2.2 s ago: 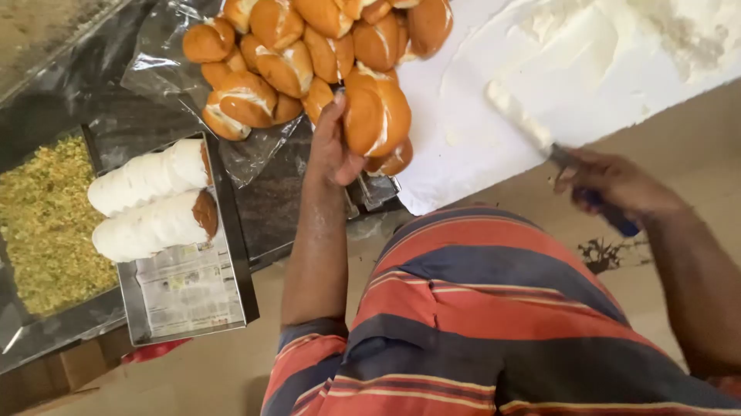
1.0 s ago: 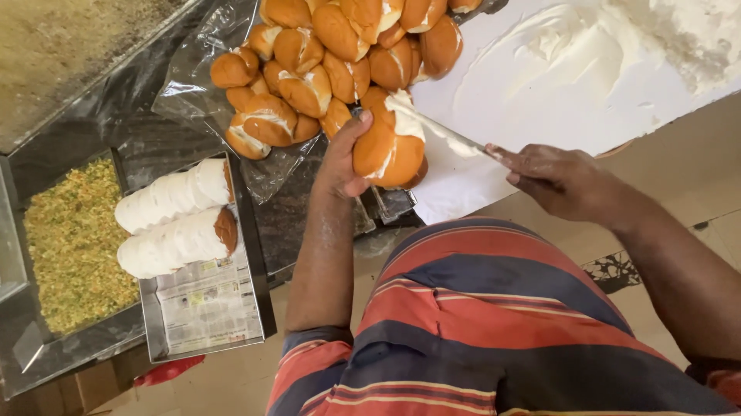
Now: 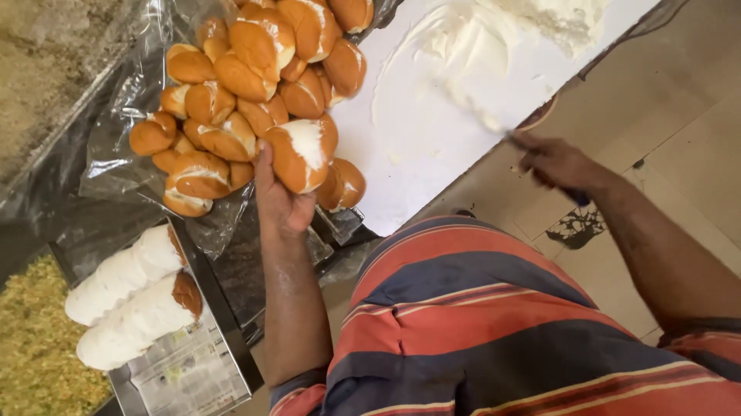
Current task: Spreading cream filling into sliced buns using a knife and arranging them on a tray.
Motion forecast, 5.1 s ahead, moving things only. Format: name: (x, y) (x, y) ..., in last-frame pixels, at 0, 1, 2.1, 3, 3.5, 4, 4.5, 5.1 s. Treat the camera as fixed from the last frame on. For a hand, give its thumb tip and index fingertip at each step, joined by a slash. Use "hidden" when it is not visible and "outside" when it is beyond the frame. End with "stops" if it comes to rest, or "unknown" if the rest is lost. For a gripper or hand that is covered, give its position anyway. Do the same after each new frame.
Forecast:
palette knife with blue handle: (507, 135) (409, 140) (405, 146) (332, 151) (364, 185) (322, 153) (353, 147) (343, 140)
cream-filled bun: (301, 154) (299, 164) (246, 168) (272, 188) (269, 175) (271, 194) (269, 187) (225, 197)
left hand: (260, 145)/(283, 128) (275, 140)/(297, 127) (261, 178)/(273, 145) (342, 183)/(260, 151) (275, 182)/(272, 164) (259, 178)/(289, 159) (251, 175)/(276, 150) (240, 205)/(254, 176)
right hand: (524, 155)/(516, 127) (441, 164)/(414, 144) (425, 183)/(406, 143) (366, 203)/(336, 153) (399, 213)/(360, 186) (357, 180)/(329, 153) (390, 168)/(353, 146) (380, 172)/(349, 148)

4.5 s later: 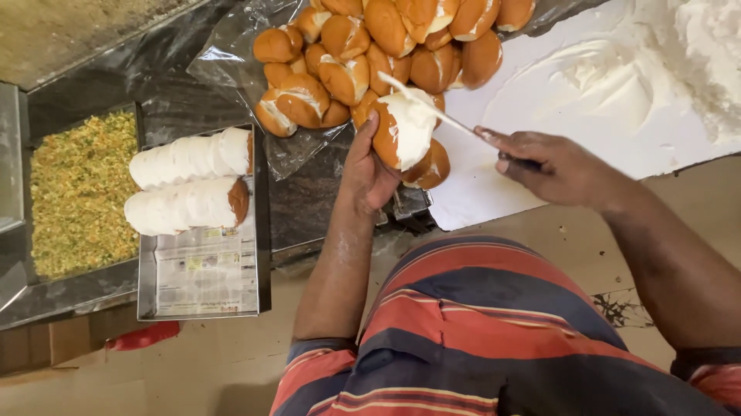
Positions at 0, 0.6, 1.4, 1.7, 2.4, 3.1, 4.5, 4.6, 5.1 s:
palette knife with blue handle: (477, 135) (465, 125) (353, 180) (386, 214) (480, 156) (587, 164) (509, 173) (512, 179) (520, 167)
cream-filled bun: (403, 129) (352, 122) (293, 183) (275, 198) (227, 198) (243, 199) stops
cream-filled bun: (427, 165) (427, 165) (427, 165) (427, 165) (427, 165) (421, 161) (428, 143) (412, 133) (431, 137)
left hand: (370, 114)/(397, 104) (347, 135)/(366, 116) (376, 187)/(313, 149) (328, 187)/(308, 181) (261, 198)/(212, 220) (416, 160)/(401, 156) (405, 118)/(433, 115) (391, 112)/(419, 108) (406, 110)/(424, 110)
right hand: (500, 171)/(478, 133) (479, 171)/(469, 134) (389, 219)/(366, 183) (425, 250)/(394, 223) (489, 188)/(482, 151) (579, 183)/(589, 150) (523, 210)/(521, 178) (539, 210)/(523, 185) (538, 195)/(523, 159)

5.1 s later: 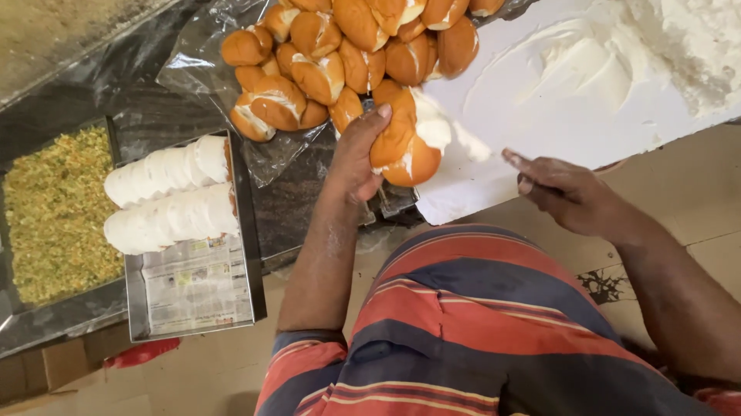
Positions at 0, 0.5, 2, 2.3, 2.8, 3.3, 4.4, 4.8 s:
palette knife with blue handle: (504, 162) (490, 162) (470, 118) (463, 131) (486, 145) (493, 122) (473, 117) (441, 150)
cream-filled bun: (408, 139) (392, 117) (401, 90) (387, 82) (381, 91) (402, 121) (401, 146) (392, 194)
left hand: (383, 110)/(402, 108) (365, 95)/(388, 89) (375, 100)/(397, 86) (359, 95)/(383, 72) (380, 113)/(380, 81) (431, 151)/(368, 91) (370, 147)/(377, 109) (363, 171)/(395, 144)
right hand: (523, 189)/(506, 153) (508, 197)/(494, 184) (480, 170)/(478, 120) (482, 178)/(470, 141) (501, 186)/(491, 134) (495, 162)/(492, 106) (496, 183)/(484, 136) (479, 180)/(446, 162)

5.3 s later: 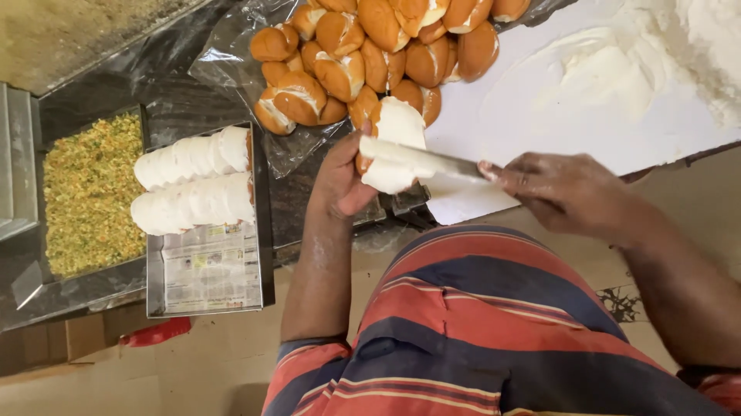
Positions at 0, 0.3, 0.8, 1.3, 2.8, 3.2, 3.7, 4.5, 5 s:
palette knife with blue handle: (472, 170) (489, 143) (462, 156) (454, 127) (330, 196) (411, 181) (467, 163) (559, 131) (639, 150)
cream-filled bun: (391, 144) (403, 135) (365, 114) (380, 112) (283, 192) (219, 220) (168, 242) (174, 239) (174, 239)
left hand: (364, 129)/(392, 122) (362, 127)/(397, 113) (337, 120)/(359, 101) (365, 121)/(383, 107) (361, 187)/(279, 170) (257, 218)/(234, 221) (196, 233)/(177, 253) (341, 120)/(334, 111) (429, 102)/(400, 87)
right hand: (513, 191)/(479, 172) (506, 189)/(494, 146) (492, 184)/(475, 167) (482, 169)/(461, 130) (377, 243)/(338, 198) (449, 219)/(439, 202) unknown

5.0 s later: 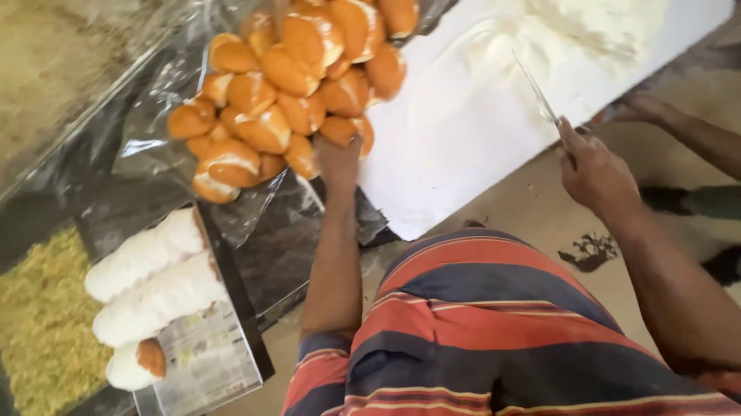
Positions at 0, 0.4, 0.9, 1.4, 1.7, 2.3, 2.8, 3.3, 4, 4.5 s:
palette knife with blue handle: (558, 125) (572, 87) (505, 168) (447, 187) (446, 165) (450, 203) (572, 140) (429, 116) (449, 149) (420, 152)
cream-filled bun: (346, 134) (344, 155) (367, 174) (326, 194) (343, 191) (331, 162) (358, 152) (385, 153) (348, 153) (313, 143)
left hand: (356, 134)/(324, 129) (352, 163)/(310, 150) (345, 162)/(356, 144) (308, 170)/(336, 152) (319, 167)/(342, 151) (303, 147)/(318, 137) (322, 138)/(338, 124) (356, 128)/(387, 116) (326, 133)/(344, 123) (308, 147)/(326, 126)
right hand: (560, 155)/(561, 120) (587, 123)/(582, 90) (522, 197)/(504, 185) (485, 206)/(457, 193) (490, 189)/(453, 169) (494, 215)/(453, 202) (586, 167)/(580, 141) (440, 161)/(432, 113) (477, 176)/(453, 149) (442, 190)/(424, 152)

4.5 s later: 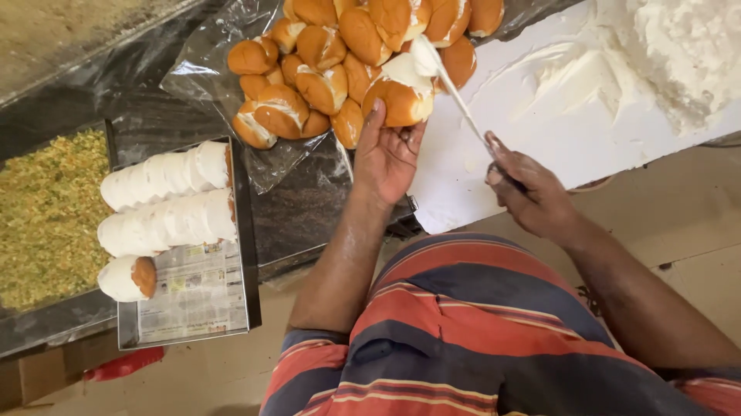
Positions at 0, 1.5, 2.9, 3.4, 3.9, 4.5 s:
palette knife with blue handle: (484, 141) (436, 120) (474, 121) (444, 138) (455, 127) (347, 157)
cream-filled bun: (398, 95) (398, 127) (375, 121) (372, 111) (340, 123) (339, 159)
left hand: (378, 103)/(397, 91) (435, 153)/(373, 96) (339, 115)/(372, 108) (347, 115)/(371, 106) (357, 150)/(343, 122) (373, 177)/(312, 147)
right hand: (492, 185)/(488, 143) (444, 178)/(438, 118) (492, 170)/(485, 138) (468, 176)/(447, 142) (460, 161)/(452, 122) (377, 199)/(351, 158)

